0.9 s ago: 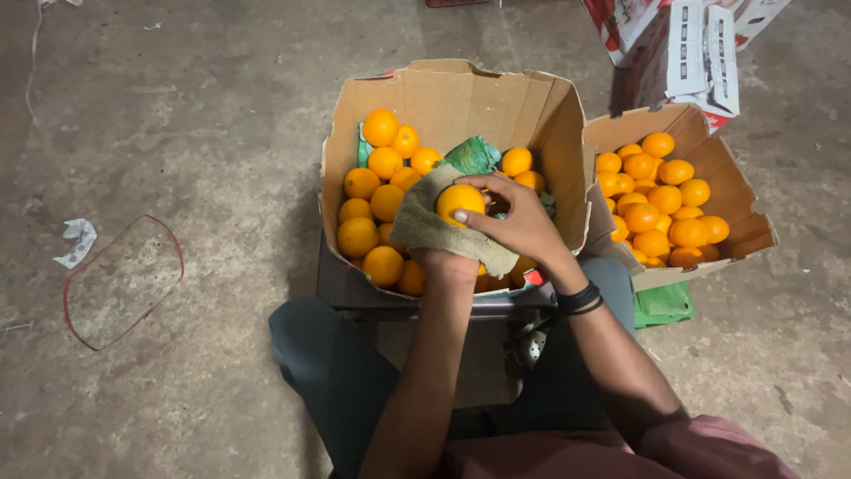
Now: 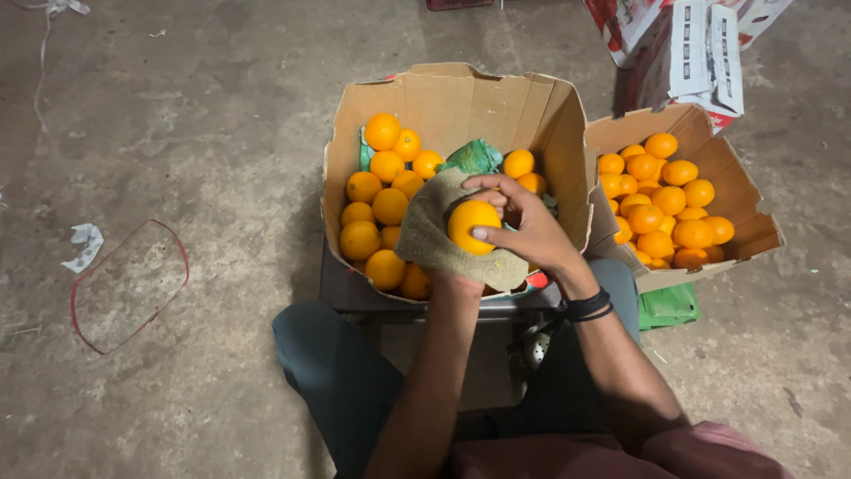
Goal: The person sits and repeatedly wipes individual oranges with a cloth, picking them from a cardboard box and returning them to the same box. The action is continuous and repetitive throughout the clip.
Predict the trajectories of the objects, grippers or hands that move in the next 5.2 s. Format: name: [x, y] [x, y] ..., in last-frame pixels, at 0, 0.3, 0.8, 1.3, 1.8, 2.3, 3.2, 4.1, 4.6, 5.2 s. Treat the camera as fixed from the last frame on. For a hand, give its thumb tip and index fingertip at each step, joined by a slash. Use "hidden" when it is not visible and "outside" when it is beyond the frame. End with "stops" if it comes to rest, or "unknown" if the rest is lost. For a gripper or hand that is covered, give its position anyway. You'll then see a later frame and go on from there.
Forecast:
orange: [473, 226] [480, 205] [468, 207] [468, 210] [467, 213] [475, 218] [470, 206] [476, 222] [472, 212] [472, 200]
left hand: [449, 202]/[486, 201] [412, 211]/[440, 181] [409, 217]/[440, 184] [420, 201]/[451, 180] [414, 207]/[446, 178] [415, 205]/[444, 180] [413, 206]/[441, 179] [420, 203]/[455, 179] [413, 210]/[448, 182] [413, 202]/[444, 174]
right hand: [473, 235]/[466, 186] [469, 227]/[480, 185] [475, 204]/[489, 175] [472, 224]/[472, 176] [474, 220]/[465, 186] [479, 212]/[469, 190] [469, 228]/[471, 180] [485, 203]/[494, 225] [476, 217]/[479, 192] [474, 222]/[479, 181]

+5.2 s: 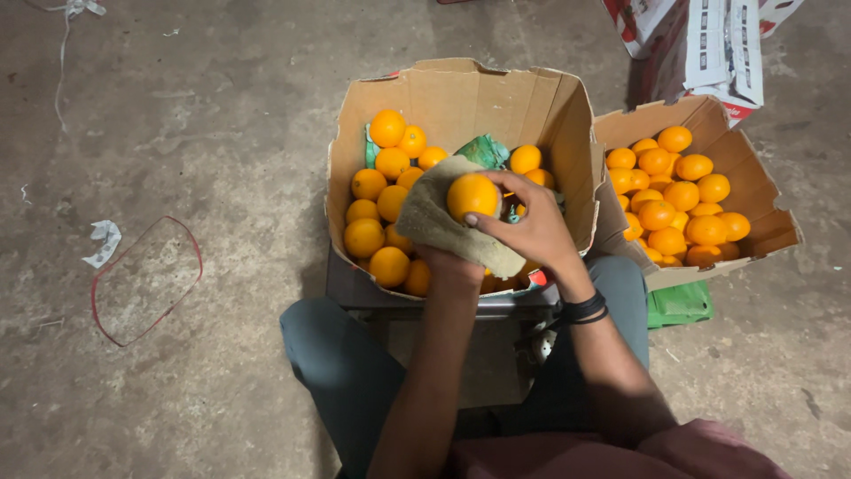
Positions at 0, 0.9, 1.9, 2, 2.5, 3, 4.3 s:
orange: [473, 198] [461, 201] [463, 166] [473, 161] [472, 190] [471, 192] [453, 192]
beige burlap cloth: [451, 224] [449, 218] [451, 212] [458, 208] [461, 218] [457, 198] [452, 208]
left hand: [414, 201]/[445, 172] [427, 184]/[471, 174] [404, 184]/[449, 145] [418, 188]/[461, 152] [436, 182]/[469, 161] [441, 161]/[475, 148] [428, 178]/[464, 160]
right hand: [474, 221]/[479, 180] [478, 194]/[466, 171] [466, 201]/[467, 146] [469, 190]/[472, 135] [469, 214]/[474, 161] [467, 204]/[467, 165] [462, 193]/[462, 173]

